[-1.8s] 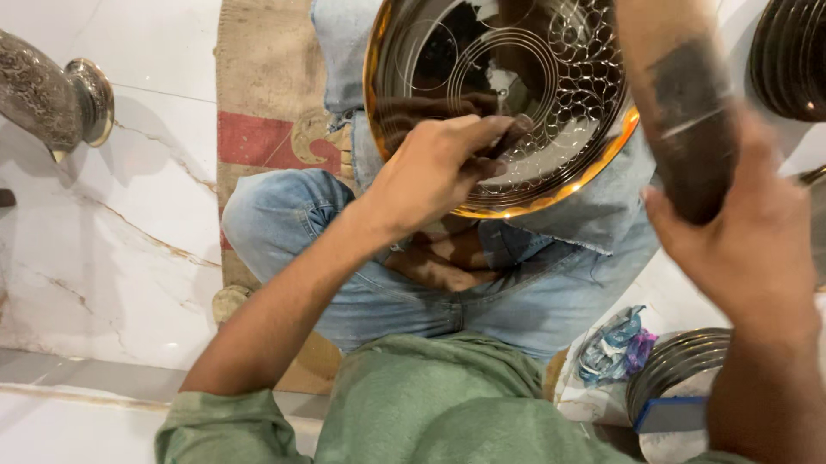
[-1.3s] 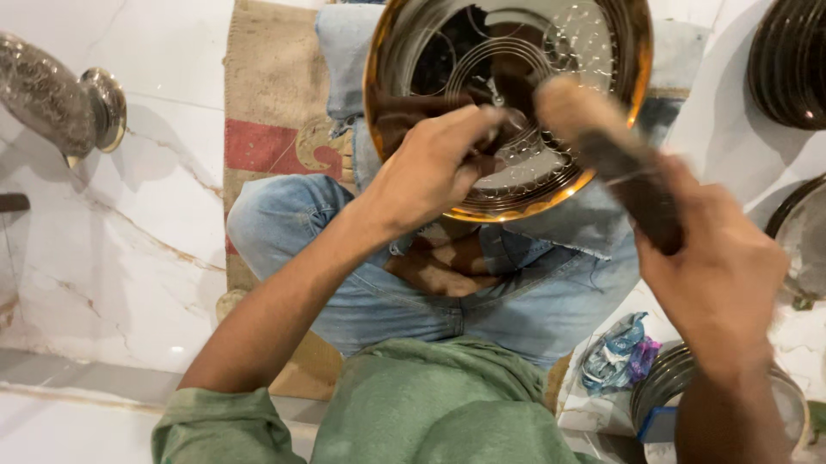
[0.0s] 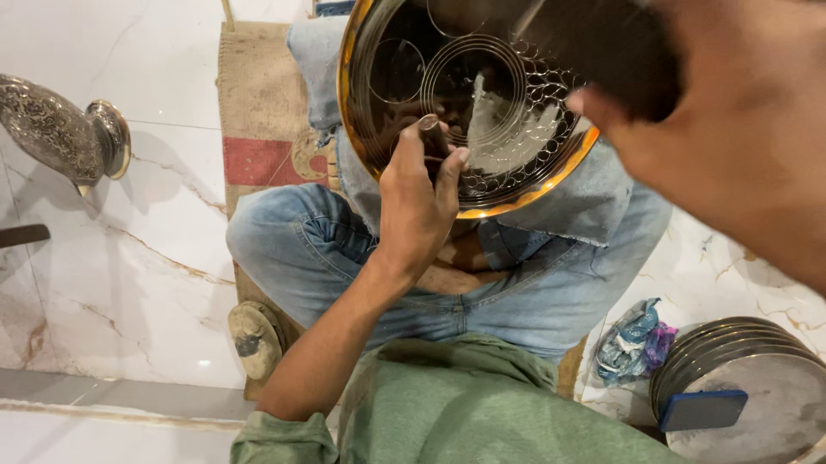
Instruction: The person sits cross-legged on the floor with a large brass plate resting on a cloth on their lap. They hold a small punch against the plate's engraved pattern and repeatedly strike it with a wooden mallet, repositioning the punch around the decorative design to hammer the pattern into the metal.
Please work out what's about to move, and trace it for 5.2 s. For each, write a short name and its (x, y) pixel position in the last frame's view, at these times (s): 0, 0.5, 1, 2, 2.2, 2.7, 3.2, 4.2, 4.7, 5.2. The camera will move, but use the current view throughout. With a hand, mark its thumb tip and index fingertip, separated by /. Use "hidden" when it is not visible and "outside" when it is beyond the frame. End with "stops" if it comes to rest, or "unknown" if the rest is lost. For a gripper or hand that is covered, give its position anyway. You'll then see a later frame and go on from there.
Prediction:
wooden mallet stick: (587, 45) (641, 69) (637, 216) (683, 34) (557, 77) (656, 189) (586, 254) (551, 295) (549, 298) (728, 245)
small metal punch: (434, 139) (477, 129) (524, 143) (448, 137) (460, 137) (352, 119) (344, 147) (368, 151) (349, 165) (390, 142)
left hand: (463, 152)/(438, 128) (487, 158)/(483, 122) (525, 169)/(547, 126) (476, 152)/(454, 125) (485, 156)/(468, 124) (388, 127)/(373, 106) (360, 148)/(350, 129) (386, 152)/(366, 127) (370, 173)/(349, 145) (424, 144)/(397, 135)
right hand: (584, 101)/(605, 8) (668, 159)/(638, 74) (613, 261)/(683, 210) (612, 94)/(665, 5) (631, 129)/(588, 24) (599, 244)/(673, 201) (550, 289)/(609, 265) (555, 289)/(590, 262) (537, 280)/(551, 251) (612, 254)/(673, 199)

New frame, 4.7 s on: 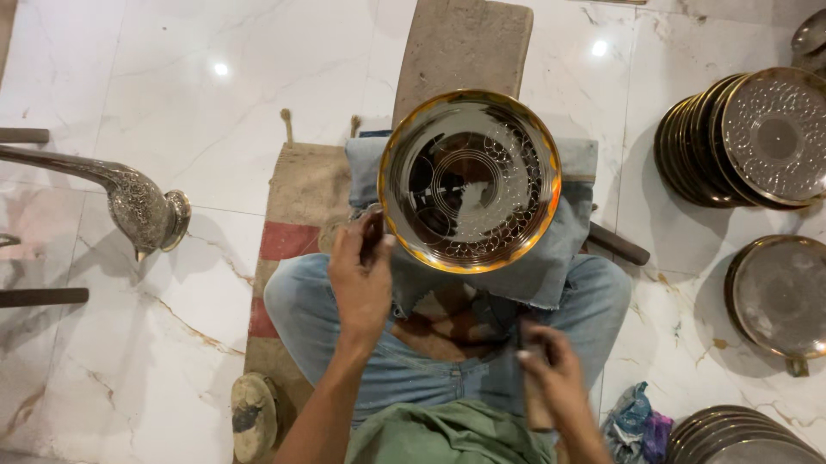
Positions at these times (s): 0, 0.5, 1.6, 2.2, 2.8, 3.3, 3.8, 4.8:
wooden mallet stick: (534, 371) (646, 292) (543, 165) (534, 176) (550, 292) (581, 185) (577, 185) (536, 201)
small metal punch: (372, 232) (401, 221) (407, 223) (430, 210) (483, 219) (455, 204) (422, 220) (418, 254)
left hand: (386, 239)/(373, 218) (426, 224)/(407, 216) (430, 223)/(414, 215) (444, 223)/(437, 216) (479, 227)/(490, 207) (455, 222)/(458, 190) (436, 224)/(426, 216) (435, 240)/(413, 225)
right hand: (522, 354)/(532, 327) (568, 304)/(604, 262) (519, 172)/(454, 119) (561, 189)/(494, 144) (560, 339)/(579, 280) (555, 235)/(605, 155) (538, 193)/(460, 146) (493, 221)/(408, 186)

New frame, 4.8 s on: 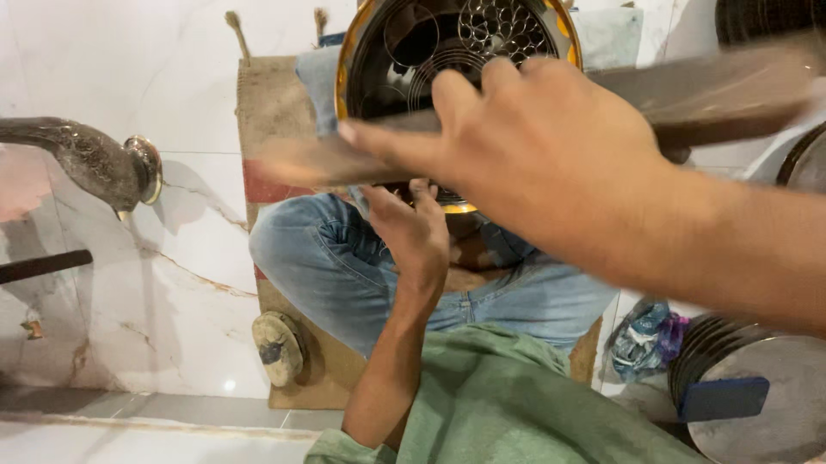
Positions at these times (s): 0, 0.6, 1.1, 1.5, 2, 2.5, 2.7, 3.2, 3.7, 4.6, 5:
wooden mallet stick: (542, 126) (567, 104) (600, 140) (590, 208) (571, 80) (630, 36) (573, 82) (601, 132) (598, 236) (611, 208) (714, 199)
small metal punch: (403, 193) (425, 157) (478, 139) (494, 151) (408, 134) (431, 141) (435, 147) (493, 129) (530, 184) (518, 146) (423, 127)
left hand: (422, 174)/(392, 158) (446, 152)/(432, 148) (472, 160)/(485, 128) (493, 159)/(513, 128) (445, 140)/(428, 126) (458, 146)/(432, 124) (461, 145)/(440, 123) (496, 153)/(507, 117) (503, 197)/(537, 179) (501, 171)/(530, 138) (459, 133)/(435, 107)
right hand: (485, 157)/(362, 125) (550, 110)/(441, 51) (663, 188)/(618, 110) (583, 264)/(632, 198) (546, 162)/(617, 85) (580, 109)/outside (606, 103)/(531, 24) (671, 194)/(642, 119) (582, 269)/(621, 237) (597, 272)/(624, 217) (631, 202)/(671, 165)

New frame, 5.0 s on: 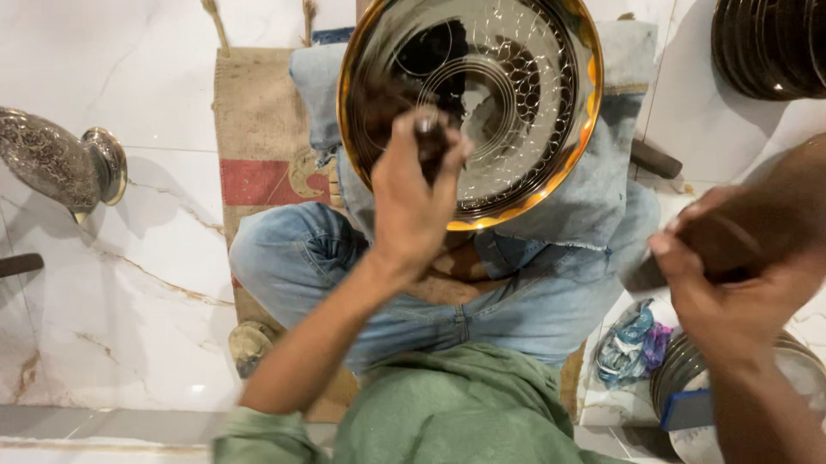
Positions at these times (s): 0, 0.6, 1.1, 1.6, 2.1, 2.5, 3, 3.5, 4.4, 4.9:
wooden mallet stick: (736, 232) (518, 93) (625, 147) (617, 244) (663, 243) (606, 172) (685, 158) (503, 93) (687, 220) (692, 238)
small metal punch: (429, 142) (433, 151) (518, 150) (535, 176) (543, 186) (510, 148) (423, 145) (423, 148) (540, 159) (543, 143)
left hand: (468, 150)/(443, 121) (461, 154)/(438, 135) (496, 174)/(524, 130) (515, 193)/(554, 160) (513, 188)/(558, 174) (496, 170)/(525, 130) (462, 149)/(428, 128) (455, 147)/(431, 131) (507, 174)/(544, 143) (512, 165)/(556, 128)
right hand: (647, 230)/(690, 194) (595, 136)/(559, 33) (630, 197)/(692, 137) (581, 274)/(644, 241) (588, 263)/(689, 240) (618, 220)/(682, 158) (599, 191)/(635, 159) (616, 142)/(578, 59) (608, 236)/(693, 197) (626, 245)/(723, 222)

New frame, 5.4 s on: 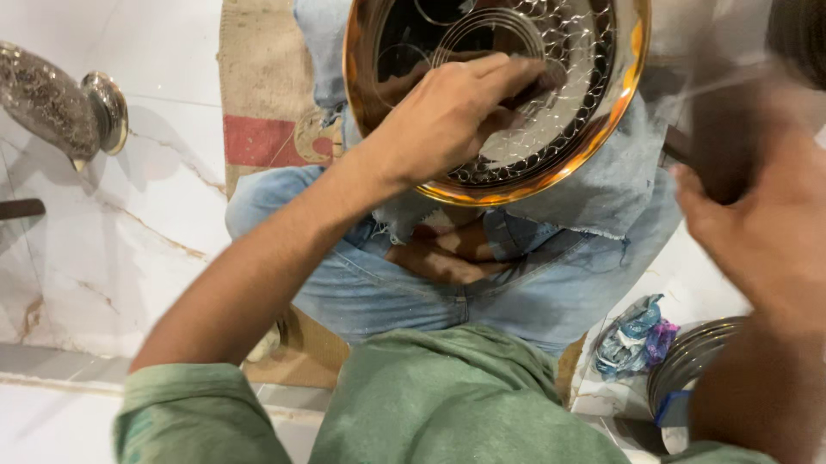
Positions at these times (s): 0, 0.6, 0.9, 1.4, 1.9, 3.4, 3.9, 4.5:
wooden mallet stick: (723, 116) (727, 65) (601, 61) (771, 177) (689, 136) (726, 128) (656, 142) (689, 233)
small metal punch: (529, 88) (445, 89) (457, 86) (534, 90) (530, 58) (548, 90) (531, 79) (391, 121)
left hand: (515, 117)/(547, 64) (473, 101)/(444, 66) (483, 99)/(462, 60) (510, 121)/(546, 69) (518, 110)/(541, 46) (520, 122)/(562, 67) (510, 103)/(545, 46) (435, 120)/(405, 79)
right hand: (684, 167)/(734, 83) (648, 134)/(723, 80) (655, 111)/outside (680, 210)/(789, 164) (654, 204)/(759, 126) (675, 196)/(811, 108) (664, 222)/(722, 161) (601, 265)/(693, 232)

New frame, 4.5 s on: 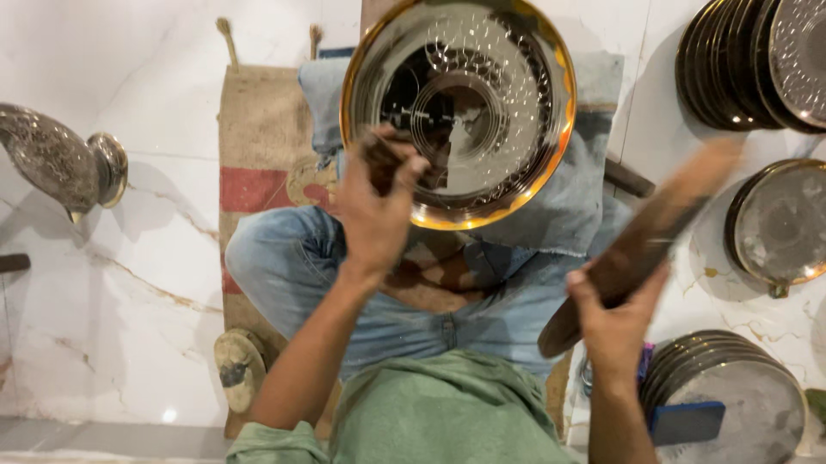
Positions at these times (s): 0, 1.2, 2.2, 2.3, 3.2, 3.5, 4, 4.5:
wooden mallet stick: (641, 245) (691, 217) (513, 116) (555, 138) (682, 259) (590, 188) (528, 123) (517, 133)
small metal punch: (381, 161) (499, 156) (433, 156) (453, 150) (516, 166) (507, 154) (436, 144) (406, 171)
left hand: (418, 159)/(391, 127) (477, 181)/(511, 136) (452, 162)/(438, 146) (464, 162)/(458, 133) (489, 179)/(533, 157) (484, 173)/(521, 140) (453, 155)/(440, 132) (436, 160)/(416, 159)
right hand: (573, 279)/(645, 244) (620, 222)/(725, 191) (590, 186)/(545, 73) (641, 202)/(592, 115) (625, 254)/(734, 245) (587, 233)/(651, 188) (609, 160)/(555, 73) (600, 151)/(496, 88)

